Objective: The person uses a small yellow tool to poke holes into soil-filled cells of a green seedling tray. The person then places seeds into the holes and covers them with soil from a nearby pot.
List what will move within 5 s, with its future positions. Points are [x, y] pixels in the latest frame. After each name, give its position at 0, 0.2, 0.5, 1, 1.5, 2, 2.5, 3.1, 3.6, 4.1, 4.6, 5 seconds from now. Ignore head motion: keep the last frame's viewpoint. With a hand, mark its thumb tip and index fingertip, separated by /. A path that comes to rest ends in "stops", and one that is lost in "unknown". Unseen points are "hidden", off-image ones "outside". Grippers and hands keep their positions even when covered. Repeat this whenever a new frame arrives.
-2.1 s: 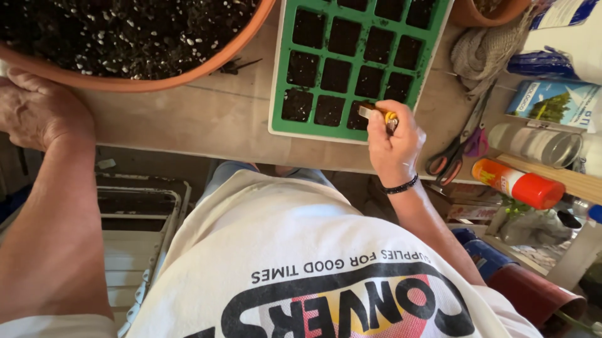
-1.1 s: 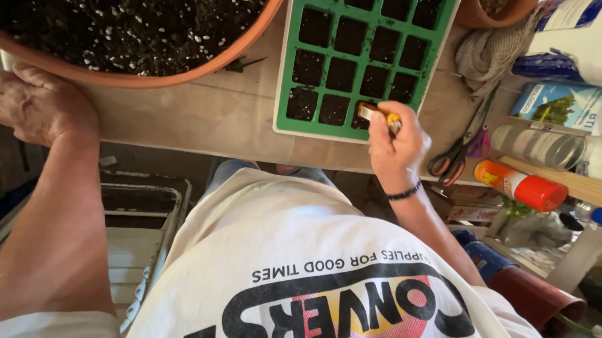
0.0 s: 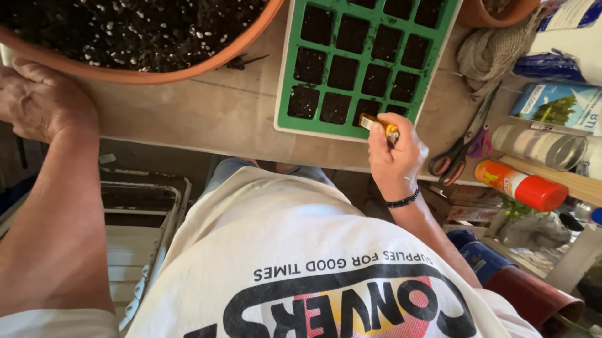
small yellow lighter: [379, 126] [380, 127] [385, 127] [389, 129] [388, 124] [379, 132] [376, 113] [361, 111] [349, 106] [335, 104] [335, 113] [332, 122]
left hand: [26, 62]/outside [24, 62]/outside [22, 64]/outside [23, 62]/outside [15, 62]/outside [25, 64]/outside [22, 60]/outside [16, 60]/outside [25, 60]/outside [17, 58]/[3, 72] [23, 59]/outside [17, 59]/outside
right hand: [378, 126]/[380, 119] [378, 126]/[381, 119] [384, 125]/[385, 120] [388, 127]/[389, 121] [389, 126]/[389, 116] [375, 137]/[375, 125] [372, 118]/[375, 106] [359, 115]/[360, 102] [346, 111]/[346, 99] [330, 109]/[332, 97] [332, 118]/[333, 105] [328, 126]/[329, 113]

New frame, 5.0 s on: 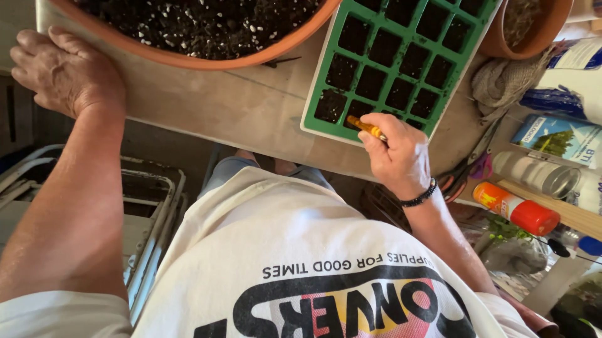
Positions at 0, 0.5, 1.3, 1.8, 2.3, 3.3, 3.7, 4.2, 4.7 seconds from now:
small yellow lighter: [367, 128] [365, 134] [371, 118] [375, 130] [382, 125] [379, 129] [376, 120] [351, 107] [349, 111]
right hand: [363, 131]/[365, 119] [361, 136]/[362, 125] [366, 119]/[370, 111] [369, 133]/[378, 120] [374, 126]/[384, 118] [371, 132]/[382, 123] [369, 122]/[380, 112] [345, 109]/[353, 101] [343, 114]/[348, 104]

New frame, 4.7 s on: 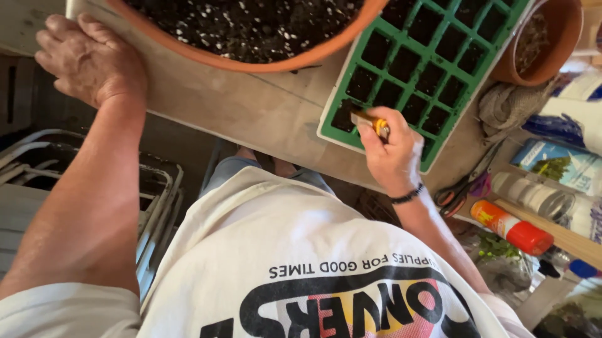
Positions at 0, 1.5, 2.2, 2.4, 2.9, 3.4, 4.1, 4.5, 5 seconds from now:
small yellow lighter: [371, 122] [382, 83] [391, 83] [391, 81] [391, 84] [391, 88] [361, 112] [360, 120] [355, 133]
right hand: [364, 125]/[370, 115] [363, 107]/[371, 94] [370, 105]/[379, 93] [378, 101]/[380, 90] [376, 101]/[382, 92] [387, 100]/[397, 83] [358, 120]/[364, 108] [356, 128]/[363, 115] [352, 144]/[358, 127]

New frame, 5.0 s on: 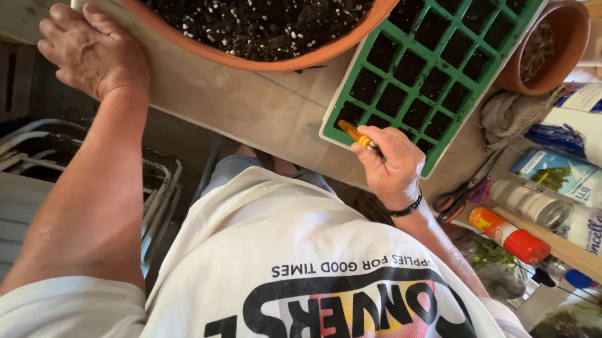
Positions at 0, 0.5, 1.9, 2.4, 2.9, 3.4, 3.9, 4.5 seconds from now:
small yellow lighter: [358, 136] [358, 128] [367, 132] [366, 120] [357, 136] [364, 127] [380, 87] [384, 97]
right hand: [354, 147]/[361, 130] [353, 131]/[359, 123] [366, 137]/[371, 127] [365, 125]/[372, 116] [352, 145]/[361, 130] [358, 136]/[368, 122] [385, 84]/[388, 90] [383, 99]/[389, 97]

